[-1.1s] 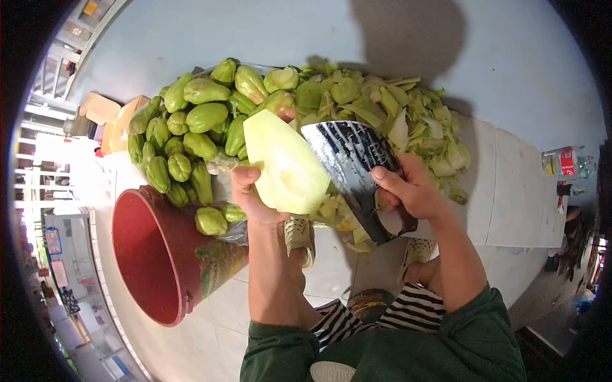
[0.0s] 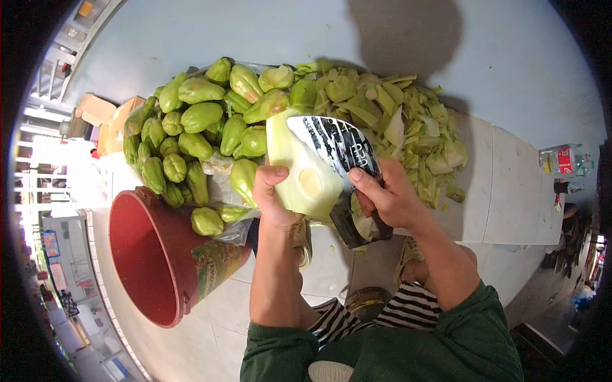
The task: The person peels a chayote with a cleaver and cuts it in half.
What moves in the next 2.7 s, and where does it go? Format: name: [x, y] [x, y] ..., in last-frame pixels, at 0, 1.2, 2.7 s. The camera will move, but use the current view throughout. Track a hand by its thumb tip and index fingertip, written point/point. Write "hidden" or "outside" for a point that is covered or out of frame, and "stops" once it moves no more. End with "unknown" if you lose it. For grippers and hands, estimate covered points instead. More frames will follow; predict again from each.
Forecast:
peeled chayote half: [300, 170] [280, 157] [276, 153]
dark-bladed cleaver: [344, 167] [422, 121] [417, 102]
pale chayote slice: hidden [395, 106] [380, 176]
left hand: [274, 169]/[297, 134] [237, 139]/[288, 114] [273, 151]/[276, 120]
right hand: [351, 173]/[361, 194] [402, 134]/[410, 128] [410, 123]/[419, 125]

